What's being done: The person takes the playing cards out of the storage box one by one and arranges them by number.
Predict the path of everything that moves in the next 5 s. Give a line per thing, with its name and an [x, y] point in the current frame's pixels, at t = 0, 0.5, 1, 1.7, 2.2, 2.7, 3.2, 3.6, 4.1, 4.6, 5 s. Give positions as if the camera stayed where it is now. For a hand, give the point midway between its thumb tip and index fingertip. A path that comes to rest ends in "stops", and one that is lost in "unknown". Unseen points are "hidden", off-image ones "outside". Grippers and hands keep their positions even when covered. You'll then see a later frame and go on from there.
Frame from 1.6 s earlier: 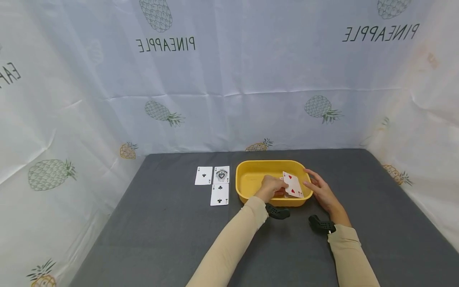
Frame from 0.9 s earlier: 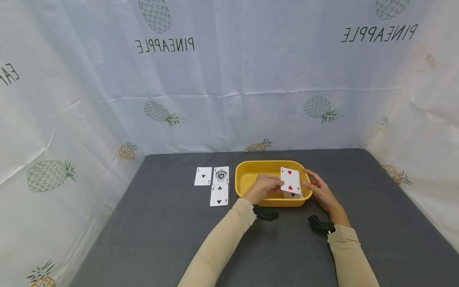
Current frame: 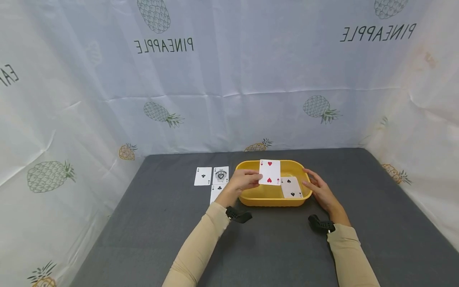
two of hearts playing card: [270, 172] [245, 176] [226, 180] [210, 189] [203, 192] [200, 194] stops
left hand: [262, 177] [237, 181] [218, 187] [202, 196] [194, 199] [191, 201] [191, 202] [191, 199] [205, 192] [229, 185] [252, 182]

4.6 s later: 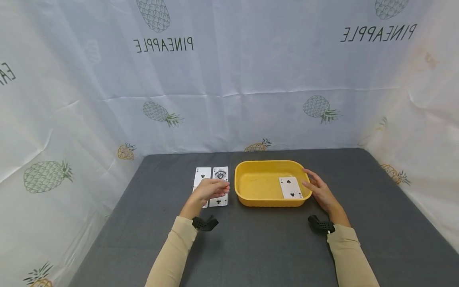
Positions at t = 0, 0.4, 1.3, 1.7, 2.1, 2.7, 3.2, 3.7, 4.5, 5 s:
two of spades playing card: [290, 188] [290, 188] [290, 188] [290, 188] [290, 188] [290, 189] [293, 188] [291, 185] [284, 182] [273, 172]
left hand: [229, 186] [252, 182] [279, 185] [285, 186] [284, 186] [284, 185] [289, 188] [286, 188] [278, 182] [267, 174]

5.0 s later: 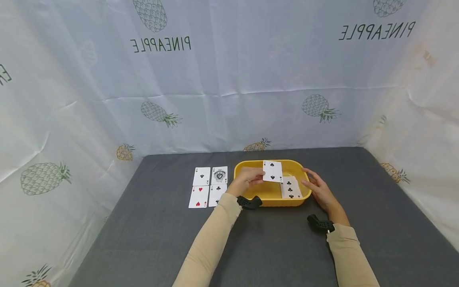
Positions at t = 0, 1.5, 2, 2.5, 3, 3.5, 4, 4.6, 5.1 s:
two of spades playing card: [273, 171] [233, 170] [221, 173] [207, 181] [191, 187] [180, 195] stops
left hand: [266, 173] [225, 174] [211, 177] [198, 185] [181, 192] [171, 200] [167, 202] [165, 199] [165, 195]

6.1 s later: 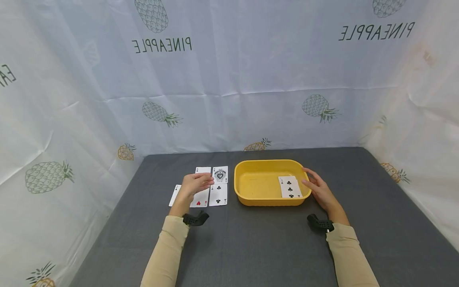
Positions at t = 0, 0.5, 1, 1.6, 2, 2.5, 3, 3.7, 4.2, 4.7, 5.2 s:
three of clubs playing card: [290, 187] [290, 187] [290, 187] [290, 187] [290, 187] [291, 187] [293, 187] [289, 181] [285, 176] [269, 184] [243, 195]
left hand: [209, 177] [240, 177] [263, 178] [280, 182] [279, 183] [284, 187] [288, 189] [285, 182] [278, 178] [260, 184] [233, 198]

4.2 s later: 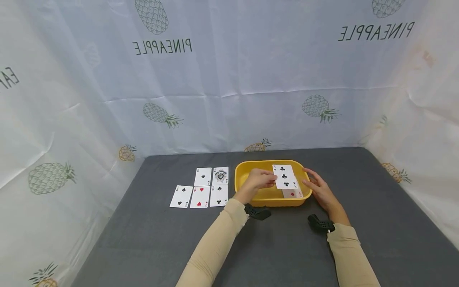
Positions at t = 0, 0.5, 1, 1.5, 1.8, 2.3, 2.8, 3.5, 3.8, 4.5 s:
three of clubs playing card: [285, 176] [269, 185] [243, 196] [227, 207] [222, 211] [217, 218] stops
left hand: [278, 178] [260, 185] [234, 198] [217, 209] [212, 214] [208, 220] [208, 223] [207, 222] [212, 213] [242, 192]

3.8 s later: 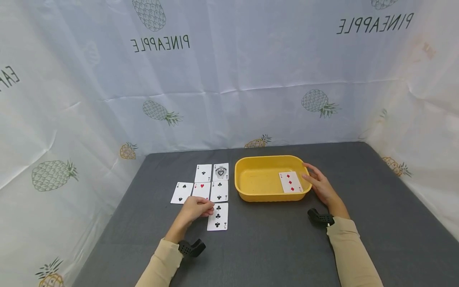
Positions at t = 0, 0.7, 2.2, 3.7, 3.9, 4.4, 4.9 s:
three of diamonds playing card: [290, 182] [290, 182] [290, 183] [293, 179] [291, 173] [285, 169] [270, 175]
left hand: [212, 208] [241, 187] [284, 181] [288, 180] [287, 175] [280, 171] [264, 176]

